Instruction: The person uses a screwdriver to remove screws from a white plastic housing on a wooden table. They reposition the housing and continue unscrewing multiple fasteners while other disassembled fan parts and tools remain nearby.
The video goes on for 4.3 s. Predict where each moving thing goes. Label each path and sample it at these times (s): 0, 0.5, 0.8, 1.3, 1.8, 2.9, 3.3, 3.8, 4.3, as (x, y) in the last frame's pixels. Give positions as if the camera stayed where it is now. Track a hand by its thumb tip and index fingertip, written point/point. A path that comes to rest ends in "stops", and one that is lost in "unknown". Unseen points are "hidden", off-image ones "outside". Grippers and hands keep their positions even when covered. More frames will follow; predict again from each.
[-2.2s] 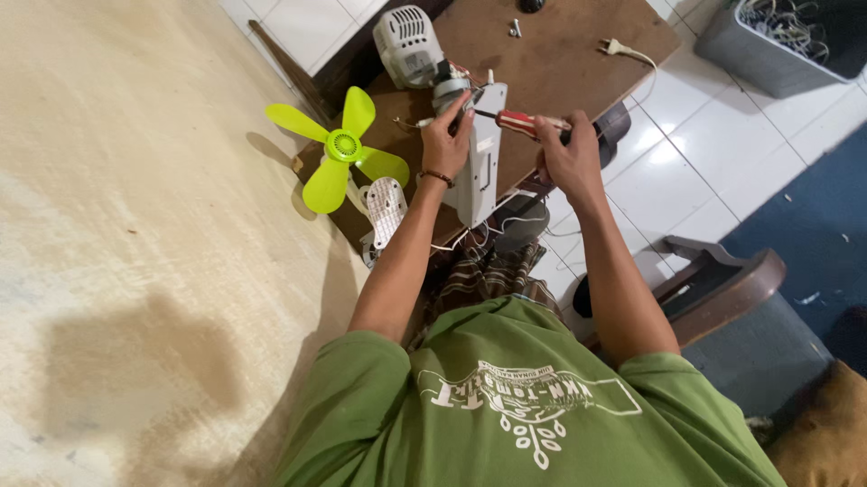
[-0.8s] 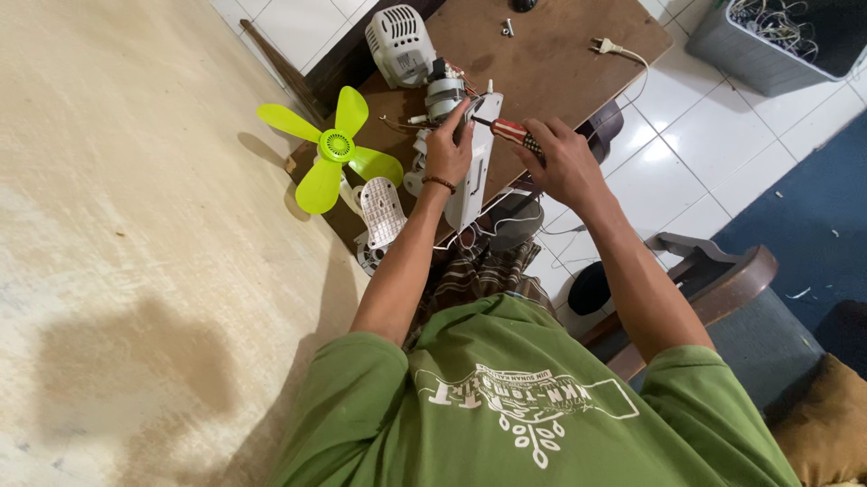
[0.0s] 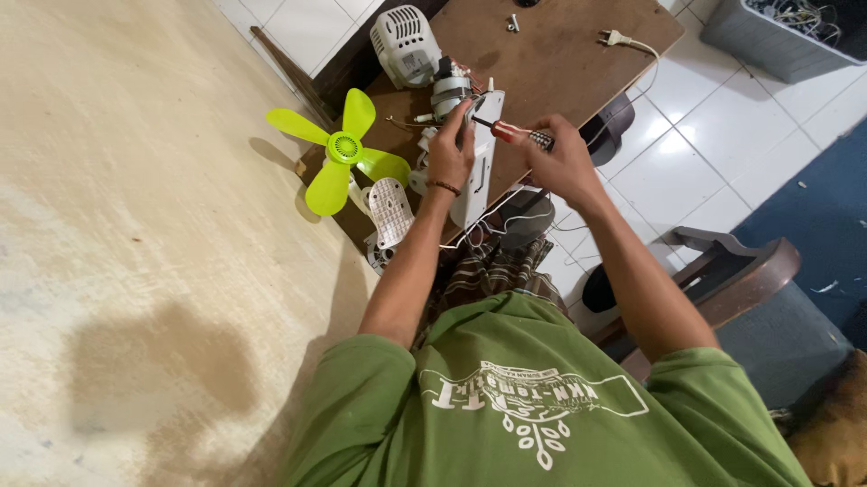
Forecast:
red-striped screwdriver: (515, 134) (517, 131) (509, 139) (502, 141) (501, 143) (499, 154) (498, 155) (525, 162) (537, 173)
left hand: (472, 124)/(469, 101) (469, 126)/(466, 102) (465, 126)/(460, 102) (462, 128)/(458, 105) (463, 131)/(460, 110) (463, 130)/(461, 111) (466, 132)/(465, 112) (469, 135)/(462, 124) (469, 132)/(464, 122)
right hand: (517, 138)/(530, 135) (521, 142)/(530, 139) (513, 156)/(530, 146) (511, 166)/(517, 140) (503, 156)/(515, 153) (517, 147)/(500, 166) (515, 148)/(485, 162) (532, 160)/(515, 167) (541, 167)/(524, 172)

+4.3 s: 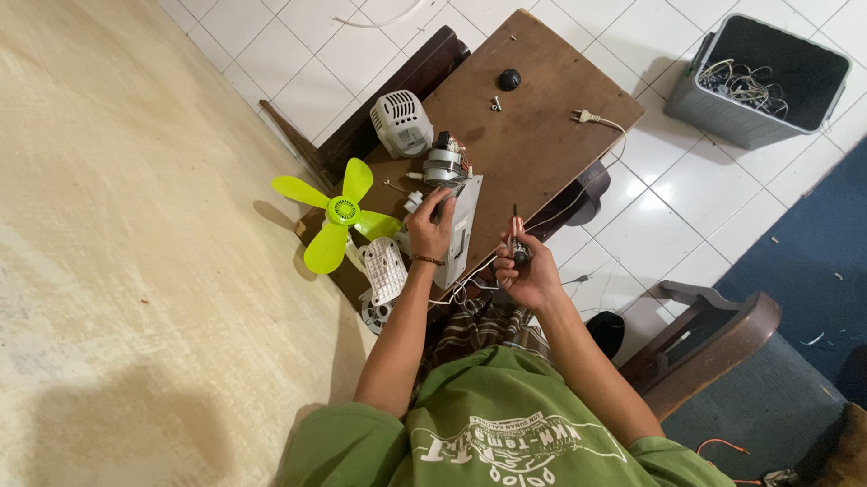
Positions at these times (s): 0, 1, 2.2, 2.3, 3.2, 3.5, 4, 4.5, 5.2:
red-striped screwdriver: (518, 237) (525, 238) (508, 225) (510, 224) (511, 229) (508, 238) (535, 224) (576, 171) (538, 46)
white plastic fan base housing: (459, 231) (468, 221) (469, 243) (469, 246) (471, 247) (471, 243) (475, 226) (485, 215) (498, 220)
left hand: (453, 200)/(448, 191) (469, 225)/(456, 200) (472, 234)/(456, 207) (473, 236)/(456, 209) (478, 236)/(461, 207) (477, 237)/(460, 206) (476, 231)/(464, 201) (486, 233)/(470, 198) (502, 237)/(484, 216)
right hand: (521, 232)/(505, 236) (523, 247)/(521, 245) (522, 247)/(516, 222) (523, 243)/(517, 218) (512, 241)/(520, 224) (514, 234)/(509, 236) (540, 230)/(533, 221) (555, 161)/(559, 177) (541, 53)/(545, 49)

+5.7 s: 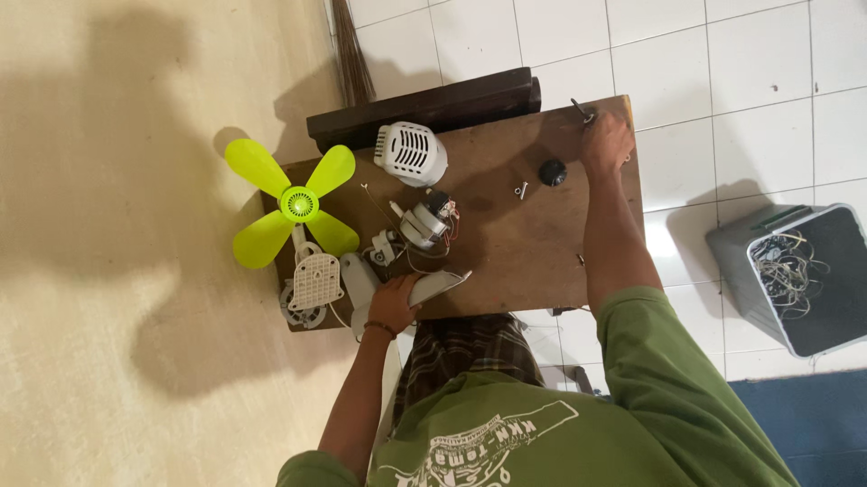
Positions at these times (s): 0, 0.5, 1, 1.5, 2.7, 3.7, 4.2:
red-striped screwdriver: (585, 115) (604, 177) (528, 339) (471, 382) (359, 370) (372, 356) (374, 351)
white plastic fan base housing: (428, 287) (425, 287) (433, 282) (416, 308) (398, 308) (408, 289) (412, 289)
left hand: (421, 306)/(417, 273) (416, 304)/(416, 271) (406, 308)/(412, 267) (399, 332)/(409, 301) (361, 318)/(394, 309) (375, 299)/(403, 296) (378, 299)/(403, 290)
right hand: (594, 128)/(597, 127) (597, 188)/(603, 187) (517, 326)/(520, 321) (450, 366)/(459, 356) (350, 373)/(352, 363) (360, 359)/(365, 355) (365, 357)/(370, 354)

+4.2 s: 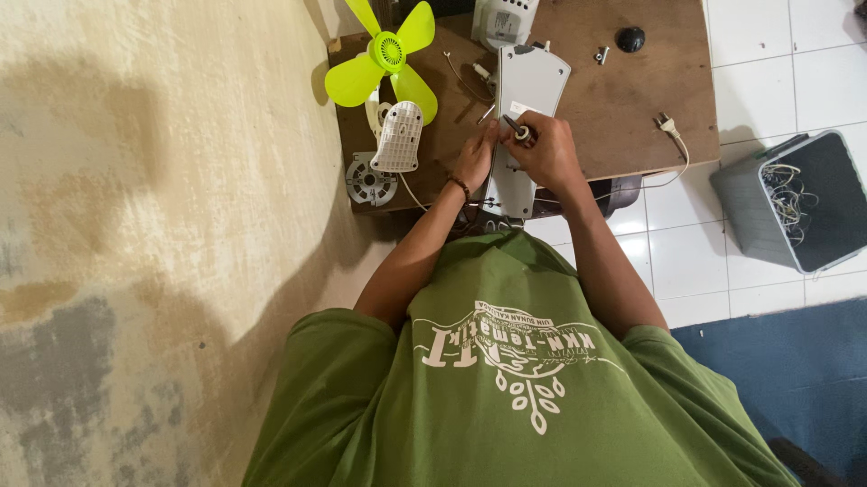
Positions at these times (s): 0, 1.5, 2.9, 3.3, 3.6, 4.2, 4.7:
red-striped screwdriver: (519, 130) (520, 126) (600, 175) (582, 161) (589, 168) (612, 174) (598, 165)
white plastic fan base housing: (523, 119) (521, 132) (524, 138) (528, 139) (539, 141) (558, 148) (563, 147)
left hand: (494, 123)/(503, 137) (495, 128)/(504, 132) (508, 149)/(513, 151) (513, 158)/(517, 146) (526, 159)/(525, 148) (539, 171)/(536, 166) (545, 164)/(541, 158)
right hand: (507, 140)/(513, 137) (507, 144)/(519, 135) (590, 193)/(621, 132) (573, 192)/(585, 139) (568, 208)/(581, 147) (606, 177)/(612, 166) (593, 168)/(598, 155)

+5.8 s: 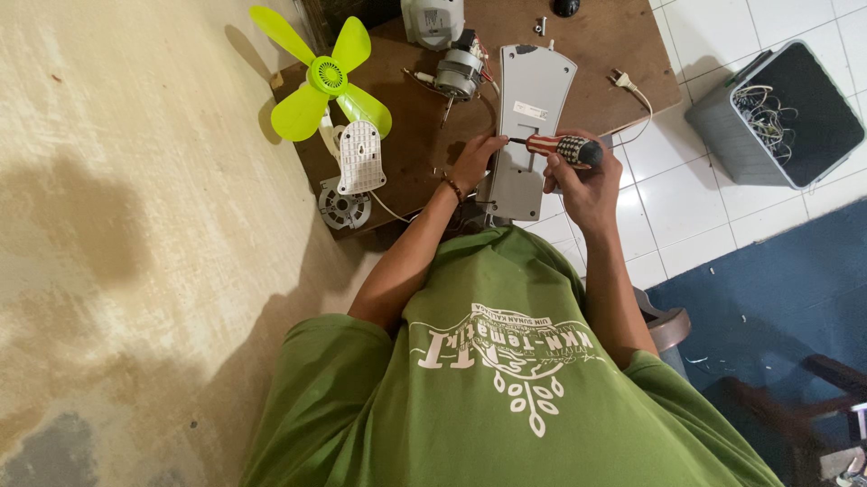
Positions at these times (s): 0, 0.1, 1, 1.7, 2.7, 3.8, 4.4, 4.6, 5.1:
red-striped screwdriver: (559, 147) (560, 147) (564, 139) (572, 136) (575, 140) (574, 151) (571, 164) (571, 163) (569, 154)
white plastic fan base housing: (527, 130) (526, 130) (528, 138) (528, 139) (531, 139) (525, 144) (519, 147) stops
left hand: (500, 142)/(508, 147) (499, 141)/(505, 140) (507, 145)/(502, 159) (516, 164)/(513, 143) (517, 164)/(506, 146) (519, 165)/(505, 139) (522, 170)/(499, 141) (524, 172)/(497, 140) (518, 163)/(498, 132)
right hand: (551, 155)/(555, 138) (552, 155)/(556, 137) (556, 144)/(558, 135) (582, 142)/(601, 110) (581, 142)/(600, 155) (573, 145)/(587, 146) (572, 171)/(589, 160) (574, 160)/(589, 161) (571, 157)/(599, 145)

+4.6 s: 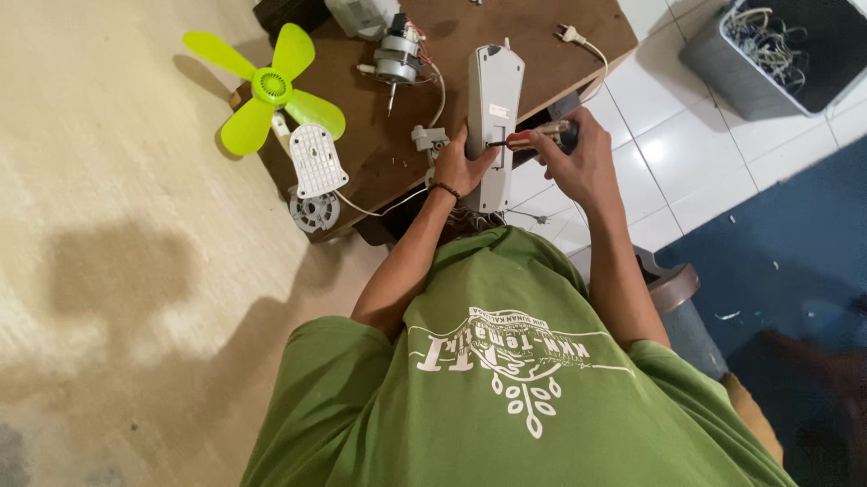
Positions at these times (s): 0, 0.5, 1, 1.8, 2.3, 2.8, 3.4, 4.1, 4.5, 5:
red-striped screwdriver: (534, 138) (530, 129) (509, 116) (497, 103) (519, 111) (527, 96) (525, 125) (520, 125) (502, 121) (503, 126)
white plastic fan base housing: (493, 127) (490, 123) (489, 119) (488, 118) (489, 103) (496, 95) (494, 133) (492, 126) (479, 109) (486, 121)
left hand: (499, 150)/(468, 120) (491, 141)/(469, 111) (482, 134)/(477, 117) (469, 138)/(469, 116) (483, 135)/(481, 113) (487, 151)/(483, 118) (480, 153)/(477, 123) (481, 145)/(481, 120) (468, 135)/(467, 115) (474, 144)/(471, 118)
right hand: (535, 135)/(553, 133) (531, 132)/(561, 114) (502, 114)/(535, 114) (474, 95)/(513, 106) (512, 103)/(540, 114) (515, 103)/(538, 106) (513, 122)/(538, 108) (508, 124)/(533, 126) (495, 136)/(523, 119) (489, 133)/(527, 140)

